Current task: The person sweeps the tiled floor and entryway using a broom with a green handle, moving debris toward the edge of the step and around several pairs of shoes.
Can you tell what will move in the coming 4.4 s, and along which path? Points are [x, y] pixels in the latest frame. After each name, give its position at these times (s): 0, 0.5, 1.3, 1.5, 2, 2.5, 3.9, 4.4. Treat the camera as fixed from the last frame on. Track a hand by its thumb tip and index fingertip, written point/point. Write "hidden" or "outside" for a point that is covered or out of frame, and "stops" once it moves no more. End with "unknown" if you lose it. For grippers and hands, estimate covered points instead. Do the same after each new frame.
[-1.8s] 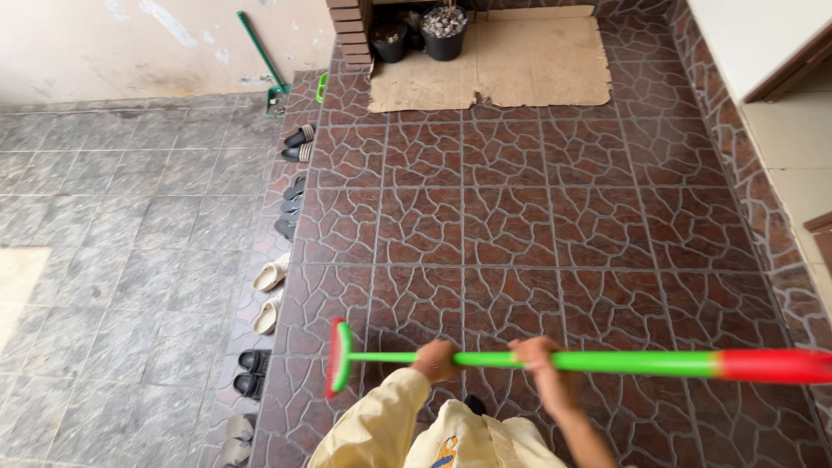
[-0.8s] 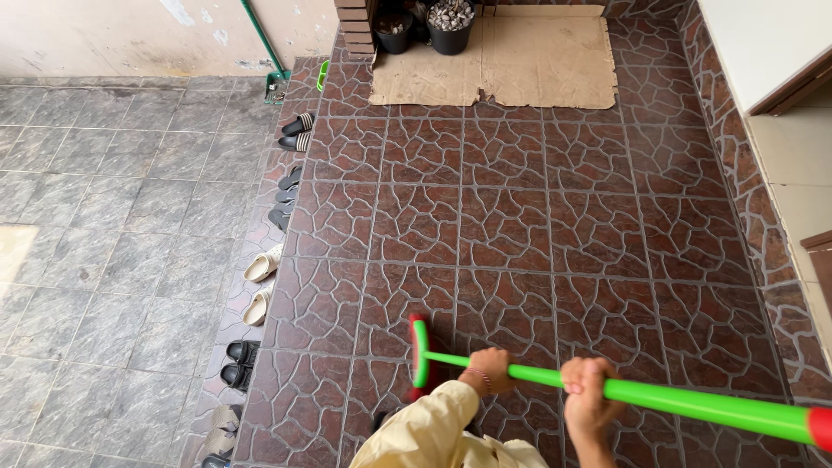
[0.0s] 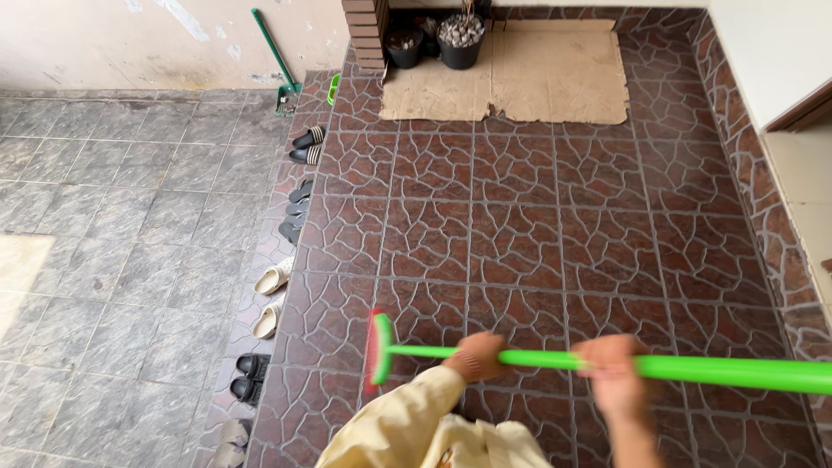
green and red broom: [530, 359] [565, 338] [445, 318] [502, 308] [594, 284] [530, 284] [561, 297] [512, 295]
left hand: [515, 371]/[505, 355] [563, 348]/[563, 337] [438, 330]/[431, 320] [491, 325]/[482, 318] [588, 305]/[580, 298] [513, 300]/[508, 296] [540, 312]/[531, 308] [491, 314]/[478, 308]
right hand: [619, 349]/[617, 373] [597, 330]/[592, 348] [477, 304]/[471, 320] [552, 280]/[551, 306] [634, 252]/[635, 274] [579, 253]/[569, 267] [621, 268]/[608, 285] [562, 271]/[560, 284]

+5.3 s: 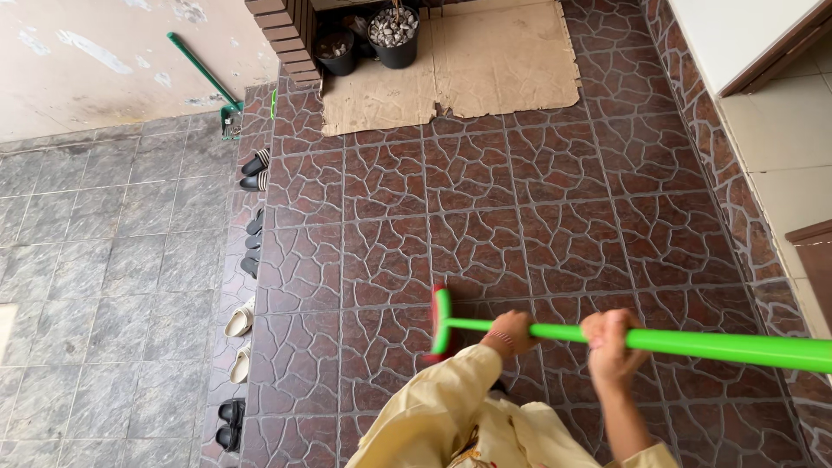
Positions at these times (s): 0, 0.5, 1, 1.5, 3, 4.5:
green and red broom: [554, 331] [459, 344] [686, 292] [667, 276] [667, 273] [594, 219]
left hand: [542, 338]/[532, 334] [449, 351]/[437, 342] [668, 307]/[651, 291] [643, 293]/[630, 284] [637, 294]/[624, 286] [585, 237]/[574, 234]
right hand: [614, 313]/[607, 340] [491, 338]/[488, 350] [807, 258]/[803, 292] [757, 240]/[755, 262] [756, 233]/[747, 256] [640, 174]/[645, 197]

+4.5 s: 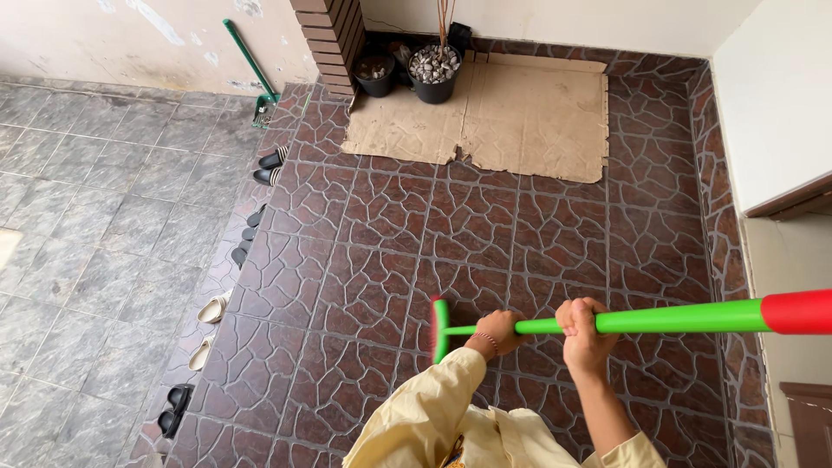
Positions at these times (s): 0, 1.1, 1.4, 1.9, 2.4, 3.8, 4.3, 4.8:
green and red broom: [537, 326] [574, 320] [629, 310] [555, 323] [538, 323] [472, 382] [637, 432] [622, 419]
left hand: [532, 337]/[524, 328] [562, 335]/[544, 329] [623, 324]/[609, 314] [537, 338]/[529, 332] [521, 335]/[498, 332] [461, 385]/[454, 377] [620, 440]/[602, 418] [606, 425]/[594, 412]
right hand: [580, 304]/[581, 329] [664, 288]/[655, 315] [692, 283]/[686, 307] [604, 299]/[599, 315] [587, 314]/[581, 325] [502, 392]/[505, 401] [761, 446]/outside [701, 424]/[692, 450]

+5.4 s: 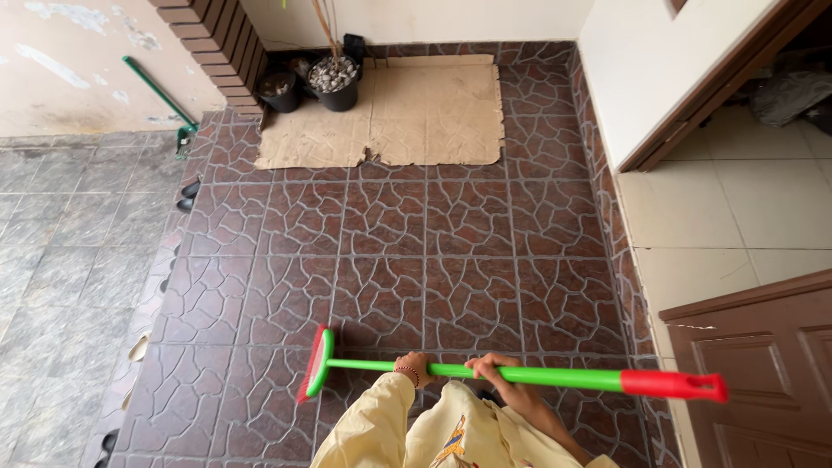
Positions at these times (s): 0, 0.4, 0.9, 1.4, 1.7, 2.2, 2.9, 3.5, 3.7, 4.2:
green and red broom: [450, 371] [579, 347] [610, 334] [491, 354] [464, 364] [584, 387] [481, 406] [489, 404] [564, 402] [635, 416]
left hand: [441, 379]/[433, 369] [567, 362]/[548, 354] [603, 343]/[595, 329] [481, 359]/[475, 350] [453, 370]/[441, 362] [572, 389]/[564, 374] [473, 408]/[468, 396] [481, 412]/[452, 401] [551, 410]/[522, 399] [618, 421]/[603, 404]
right hand: [484, 365]/[484, 380] [664, 319]/[660, 347] [656, 320]/[663, 345] [528, 340]/[528, 360] [499, 363]/[496, 376] [674, 387]/[669, 414] [524, 404]/[514, 419] [535, 397]/[534, 420] [633, 391]/[631, 424] [689, 414]/[702, 443]

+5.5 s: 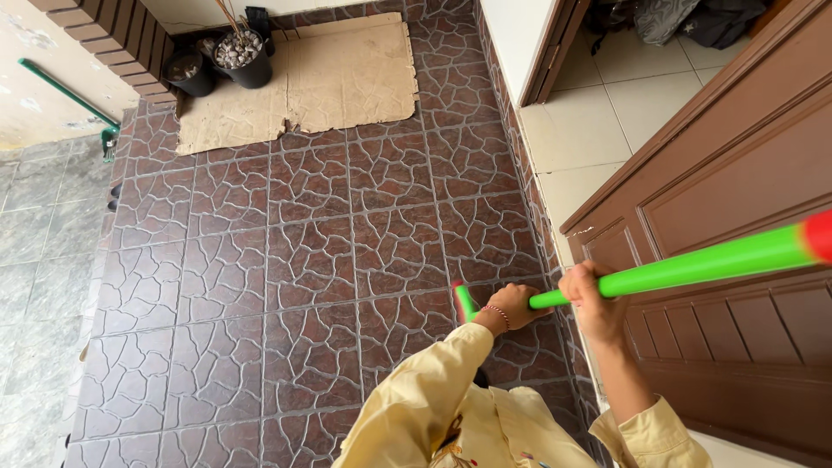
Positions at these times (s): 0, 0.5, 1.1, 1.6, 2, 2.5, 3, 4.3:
green and red broom: [546, 300] [479, 329] [403, 376] [536, 363] [538, 349] [452, 365] [551, 341] [453, 369]
left hand: [552, 312]/[540, 306] [481, 338]/[468, 332] [398, 382]/[389, 370] [531, 374]/[518, 364] [539, 357]/[528, 346] [447, 372]/[435, 362] [542, 352]/[517, 346] [441, 369]/[429, 362]
right hand: [580, 268]/[586, 296] [505, 303]/[508, 329] [432, 370]/[429, 386] [581, 341]/[581, 369] [572, 331]/[571, 355] [481, 358]/[482, 373] [610, 317]/[616, 345] [486, 380]/[486, 387]

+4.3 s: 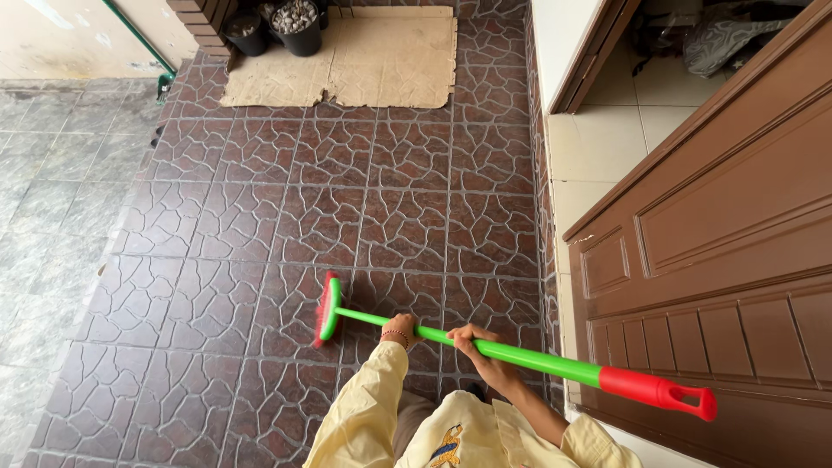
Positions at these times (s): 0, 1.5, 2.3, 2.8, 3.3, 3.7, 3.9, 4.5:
green and red broom: [435, 335] [382, 337] [475, 326] [445, 331] [345, 350] [380, 305] [380, 302] [293, 342]
left hand: [426, 339]/[416, 330] [382, 349]/[378, 339] [478, 341]/[465, 330] [444, 342]/[433, 331] [347, 357]/[340, 345] [390, 322]/[378, 314] [400, 318]/[398, 310] [308, 352]/[302, 344]
right hand: [460, 341]/[460, 350] [402, 325]/[399, 337] [510, 307]/[510, 334] [471, 319]/[471, 338] [351, 350]/[356, 360] [406, 274]/[409, 302] [380, 275]/[385, 303] [288, 331]/[289, 344]

